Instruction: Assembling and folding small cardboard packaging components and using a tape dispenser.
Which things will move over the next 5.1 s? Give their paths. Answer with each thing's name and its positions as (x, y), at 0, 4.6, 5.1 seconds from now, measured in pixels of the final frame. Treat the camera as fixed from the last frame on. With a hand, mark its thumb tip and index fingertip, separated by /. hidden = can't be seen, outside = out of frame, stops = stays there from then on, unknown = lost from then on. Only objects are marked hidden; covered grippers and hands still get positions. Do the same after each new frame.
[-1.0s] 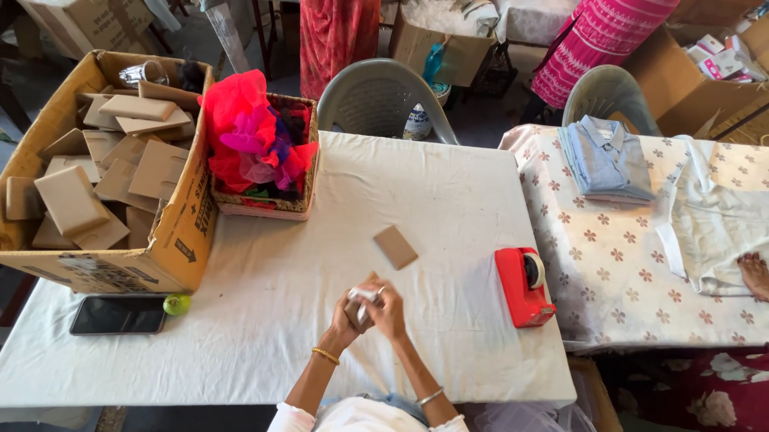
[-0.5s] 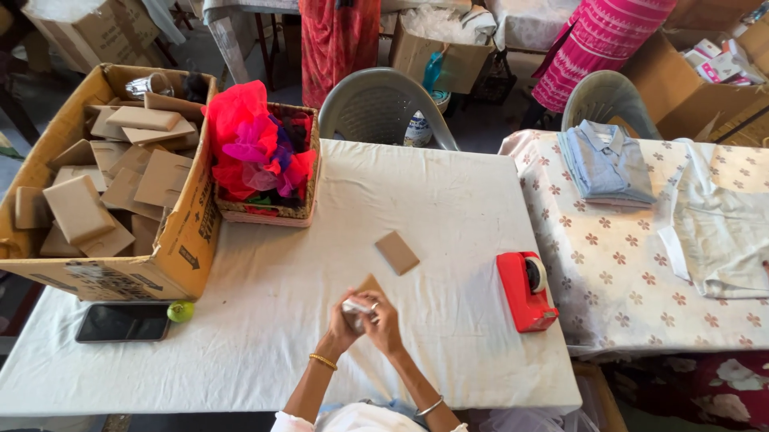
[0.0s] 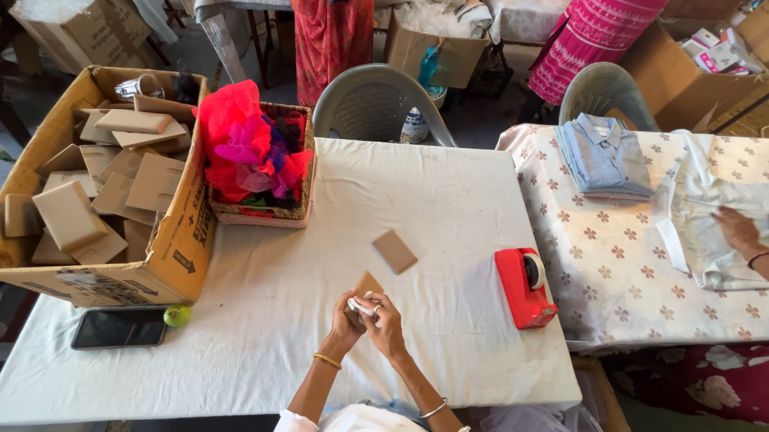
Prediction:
white wiping cloth: (362, 308) (384, 284) (394, 277)
small flat brown cardboard piece: (365, 294) (305, 273) (305, 273)
small flat brown cardboard piece: (394, 252) hidden (378, 291)
right hand: (363, 312)/(356, 298) (374, 296)/(381, 280) (376, 284)/(392, 268)

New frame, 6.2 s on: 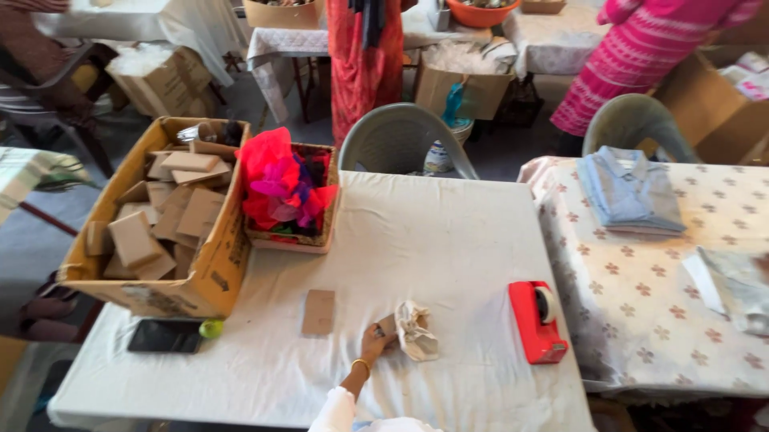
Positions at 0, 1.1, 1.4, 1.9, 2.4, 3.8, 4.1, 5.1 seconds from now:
white wiping cloth: (416, 330) (416, 330) (416, 330) (407, 328) (400, 328) (394, 329) (412, 321) (404, 326)
small flat brown cardboard piece: (390, 329) (391, 327) (388, 330) (393, 337) (405, 334) stops
left hand: (398, 332)/(389, 326) (399, 331)/(391, 325) (399, 327)/(393, 321) (394, 327)/(396, 325) (388, 331)/(390, 329) (396, 352)/(384, 320) stops
right hand: (695, 306)/(692, 285) (672, 379)/(675, 359) (546, 353)/(556, 335) (412, 330)/(424, 314) (402, 332)/(399, 311) (395, 337)/(402, 327) (411, 328)/(412, 316) (404, 335)/(406, 325)

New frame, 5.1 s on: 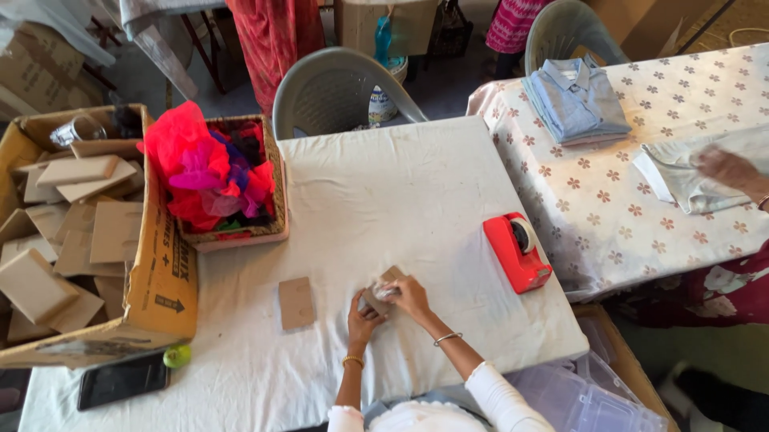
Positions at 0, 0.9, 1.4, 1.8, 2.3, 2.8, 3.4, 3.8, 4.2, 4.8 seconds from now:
white wiping cloth: (386, 289) (384, 280) (377, 293) (374, 293) (374, 290) (387, 269) (379, 294) (411, 267) (401, 278) (401, 273)
small flat brown cardboard piece: (382, 293) (381, 298) (388, 294) (385, 289) (387, 290) (380, 291) (395, 278) (392, 282) stops
right hand: (386, 297)/(386, 286) (388, 284)/(384, 271) (376, 295)/(372, 283) (378, 294)/(372, 284) (375, 289)/(372, 283) (387, 273)/(386, 265) (385, 296)/(381, 286) (408, 271)/(409, 261) (406, 281)/(400, 272) (398, 277)/(396, 270)

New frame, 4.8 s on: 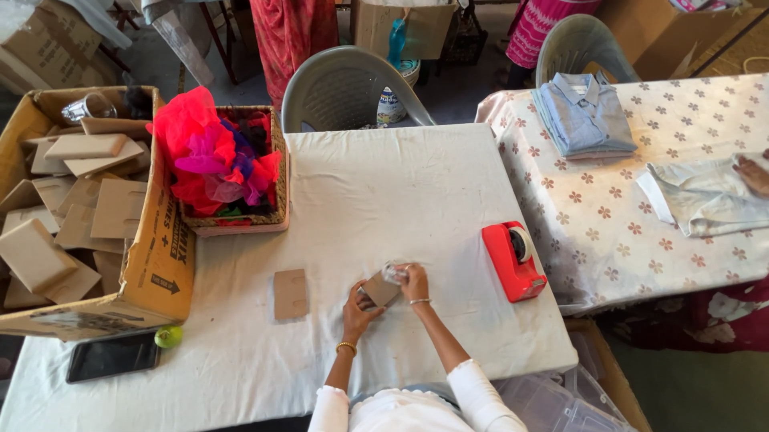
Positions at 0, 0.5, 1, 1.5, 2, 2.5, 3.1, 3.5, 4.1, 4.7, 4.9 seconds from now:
white wiping cloth: (395, 274) (376, 296) (368, 301) (395, 273) (386, 278) (371, 282) (376, 276) (370, 279) (384, 273) (375, 278) (349, 294)
small flat brown cardboard piece: (383, 286) (387, 286) (387, 285) (378, 290) (376, 294) (371, 295) (369, 295) (367, 295) (369, 291) stops
left hand: (384, 308)/(365, 279) (385, 311)/(368, 281) (382, 309)/(367, 281) (387, 311)/(363, 283) (388, 313)/(362, 282) (386, 312)/(361, 280) (383, 312)/(366, 289) (383, 309)/(367, 290) (381, 310)/(357, 277) (375, 306)/(347, 274) (366, 302)/(345, 272)
right hand: (393, 278)/(391, 270) (382, 298)/(381, 289) (374, 306)/(371, 296) (398, 277)/(395, 269) (387, 286)/(380, 277) (382, 283)/(372, 274) (378, 283)/(368, 274) (369, 286)/(361, 281) (387, 282)/(380, 268) (378, 291)/(370, 277) (362, 302)/(351, 293)

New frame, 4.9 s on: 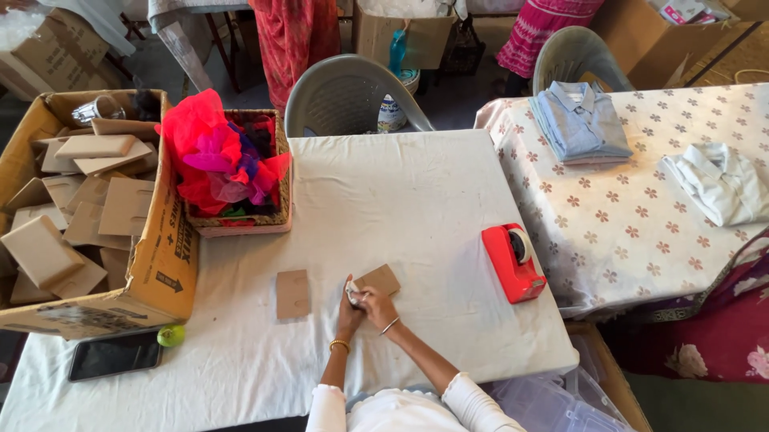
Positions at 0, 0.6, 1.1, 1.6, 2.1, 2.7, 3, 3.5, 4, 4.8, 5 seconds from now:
white wiping cloth: (353, 292) (355, 290) (377, 285) (396, 271) (358, 288) (362, 290) (371, 279) (367, 274) (367, 277) (397, 273) (377, 277)
left hand: (370, 300)/(350, 271) (372, 298)/(353, 270) (375, 303)/(359, 272) (376, 302)/(359, 272) (372, 296)/(354, 273) (372, 304)/(358, 272) (376, 300)/(361, 279) (373, 295)/(370, 282) stops
right hand: (366, 300)/(355, 290) (367, 297)/(358, 289) (383, 292)/(376, 282) (397, 276)/(396, 267) (368, 290)/(359, 281) (374, 295)/(363, 283) (375, 284)/(368, 275) (380, 278)/(373, 269) (382, 284)/(372, 273) (401, 278)/(394, 267) (385, 285)/(378, 273)

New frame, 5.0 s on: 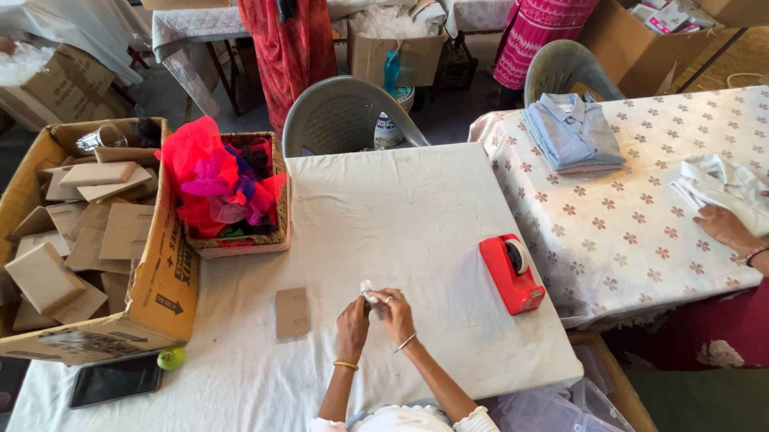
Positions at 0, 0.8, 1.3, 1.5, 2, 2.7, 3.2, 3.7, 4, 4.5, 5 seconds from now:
white wiping cloth: (370, 294) (389, 286) (398, 286) (394, 287) (406, 274) (377, 277) (378, 285) (369, 309) (367, 299) (377, 279) (372, 280)
small flat brown cardboard piece: (377, 302) (386, 307) (383, 297) (380, 296) (372, 296) (377, 302) (379, 309) (379, 287) (386, 288) (368, 307) (364, 309)
left hand: (367, 304)/(364, 297) (380, 307)/(377, 299) (377, 301)/(376, 290) (376, 301)/(374, 291) (361, 294)/(361, 288) (366, 294)/(367, 287) (370, 302)/(372, 290) (367, 296)/(380, 296) (365, 299)/(379, 288) (335, 299)/(371, 282) (348, 300)/(366, 285)
right hand: (378, 303)/(370, 291) (405, 289)/(398, 280) (404, 285)/(401, 279) (400, 286)/(398, 278) (410, 280)/(412, 270) (388, 287)/(386, 276) (387, 288)/(384, 278) (371, 317)/(371, 308) (371, 314)/(372, 300) (383, 289)/(382, 279) (374, 291)/(373, 281)

